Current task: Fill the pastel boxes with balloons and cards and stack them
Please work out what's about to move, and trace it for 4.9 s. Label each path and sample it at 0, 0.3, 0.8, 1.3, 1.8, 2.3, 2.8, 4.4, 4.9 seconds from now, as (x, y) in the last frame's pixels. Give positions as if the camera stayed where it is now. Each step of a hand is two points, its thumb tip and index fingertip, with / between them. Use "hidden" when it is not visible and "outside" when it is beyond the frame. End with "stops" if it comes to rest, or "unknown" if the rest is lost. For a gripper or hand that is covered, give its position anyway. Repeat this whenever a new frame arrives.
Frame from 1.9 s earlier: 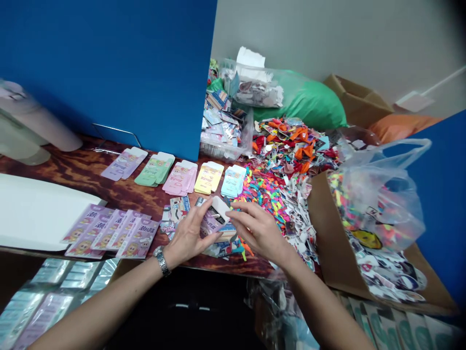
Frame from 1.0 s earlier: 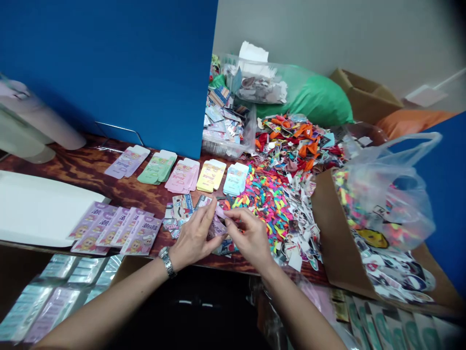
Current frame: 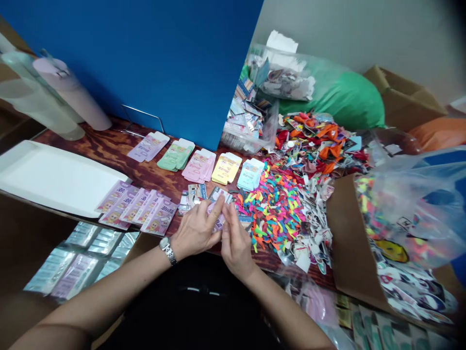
purple printed box: (218, 208) (201, 223) (162, 220) (158, 202) (163, 192) (163, 190) (16, 135) (22, 139) (22, 139)
bunch of purple printed boxes: (137, 207) (137, 207) (137, 207) (138, 203) (143, 203) (144, 201) outside outside outside
left hand: (221, 226)/(223, 196) (199, 232)/(203, 202) (126, 205)/(118, 184) (123, 212)/(102, 182) (132, 223)/(132, 201) (136, 220)/(130, 194) (10, 181)/outside unknown
right hand: (225, 227)/(234, 204) (209, 224)/(208, 202) (173, 224)/(173, 205) (165, 208)/(172, 181) (165, 212)/(149, 197) (165, 210)/(151, 197) (51, 160)/(20, 127) (135, 190)/(124, 185) (202, 216)/(192, 208)

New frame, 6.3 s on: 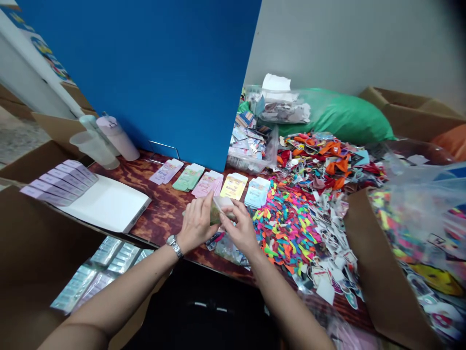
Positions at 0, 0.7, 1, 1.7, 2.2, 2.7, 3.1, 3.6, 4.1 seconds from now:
green printed box: (216, 210) (220, 215) (217, 214) (206, 219) (193, 211) (195, 212) (206, 216) (214, 215) (226, 216)
small printed card packet: hidden hidden hidden hidden hidden (212, 206) (223, 198) (228, 204) (241, 204)
left hand: (218, 219)/(212, 191) (220, 224)/(220, 204) (220, 222)/(214, 192) (222, 229)/(199, 187) (201, 222)/(196, 201) (202, 226)/(192, 206) (214, 225)/(204, 208) (220, 222)/(215, 204) (230, 223)/(227, 202)
right hand: (221, 215)/(219, 211) (230, 207)/(225, 203) (224, 212)/(218, 206) (228, 204)/(224, 196) (207, 224)/(209, 215) (216, 208)/(212, 202) (238, 199)/(235, 193) (240, 206)/(234, 199) (254, 210)/(249, 202)

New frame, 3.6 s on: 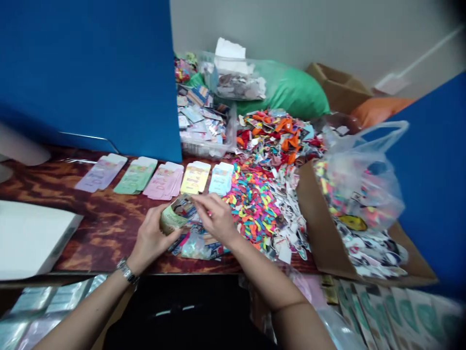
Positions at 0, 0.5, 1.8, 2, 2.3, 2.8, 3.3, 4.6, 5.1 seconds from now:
green printed box: (174, 217) (189, 214) (204, 218) (203, 220) (207, 219) (215, 214) (209, 214) (212, 222) (208, 216)
small printed card packet: (184, 205) (200, 202) hidden hidden hidden hidden hidden hidden hidden
small pink balloons: hidden hidden hidden hidden (259, 198) (225, 208) (215, 211) (220, 218) (216, 212)
left hand: (181, 224)/(172, 206) (193, 222)/(187, 200) (205, 230)/(200, 205) (205, 231)/(200, 206) (207, 229)/(204, 205) (214, 223)/(213, 200) (206, 223)/(204, 198) (208, 230)/(206, 205) (207, 225)/(203, 201)
right hand: (198, 205)/(191, 197) (215, 206)/(209, 198) (269, 204)/(266, 201) (255, 202)/(254, 195) (259, 198)/(258, 200) (225, 212)/(220, 207) (262, 168)/(257, 167) (265, 159)/(272, 159) (276, 155)/(276, 157)

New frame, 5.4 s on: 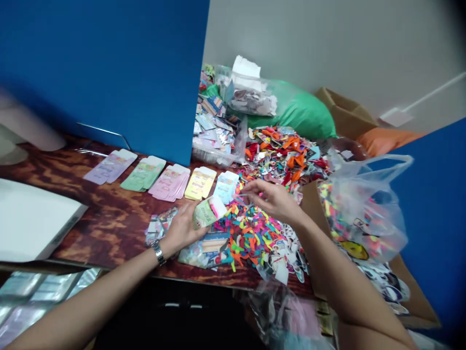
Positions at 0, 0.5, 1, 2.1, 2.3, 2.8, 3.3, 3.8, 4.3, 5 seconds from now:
green printed box: (208, 212) (194, 221) (191, 222) (193, 232) (194, 231) (190, 228) (179, 229) (97, 223) (61, 235) (61, 235)
small dark trinket: (242, 193) (198, 208) hidden hidden hidden hidden hidden hidden hidden hidden
left hand: (207, 225)/(202, 201) (200, 231)/(193, 205) (196, 234)/(189, 207) (197, 243)/(194, 211) (196, 242)/(192, 208) (193, 239)/(186, 206) (182, 241)/(174, 206) (114, 229)/(86, 202) (150, 182)/(132, 163) (159, 181)/(131, 156)
right hand: (249, 194)/(243, 192) (206, 216)/(197, 214) (206, 227)/(200, 207) (205, 223)/(199, 214) (208, 219)/(201, 216) (200, 229)/(192, 217) (186, 236)/(186, 212) (176, 237)/(176, 212) (178, 241)/(173, 219) (181, 229)/(172, 210)

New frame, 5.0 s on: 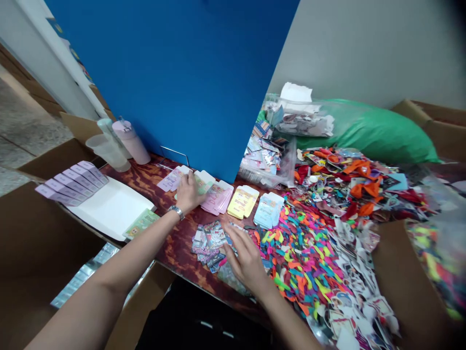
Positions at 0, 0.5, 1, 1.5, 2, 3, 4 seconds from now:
green printed box: (199, 184) (223, 222) (229, 229) (229, 233) (227, 235) (219, 236) (199, 224)
left hand: (209, 194)/(192, 171) (224, 230)/(224, 207) (228, 239)/(231, 221) (229, 242)/(231, 221) (229, 244)/(224, 212) (228, 251)/(218, 208) (207, 238)/(196, 212)
right hand: (228, 243)/(224, 223) (227, 228)/(224, 225) (245, 227)/(242, 214) (239, 226)/(233, 221) (233, 233)/(228, 225) (232, 230)/(230, 219) (218, 230)/(220, 222)

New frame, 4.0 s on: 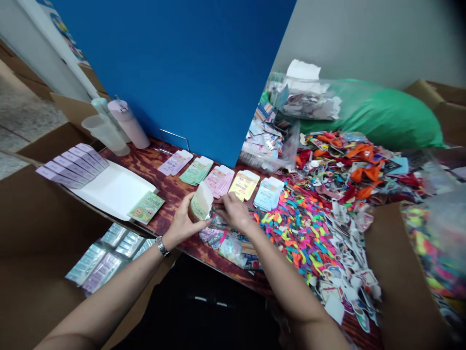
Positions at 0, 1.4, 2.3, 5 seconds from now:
green printed box: (201, 203) (223, 218) (225, 220) hidden
small printed card packet: (218, 204) (226, 214) (229, 217) hidden
left hand: (209, 218)/(198, 194) (228, 227)/(221, 205) (229, 229)/(223, 207) unknown
right hand: (219, 212)/(221, 204) (290, 189)/(290, 186) unknown

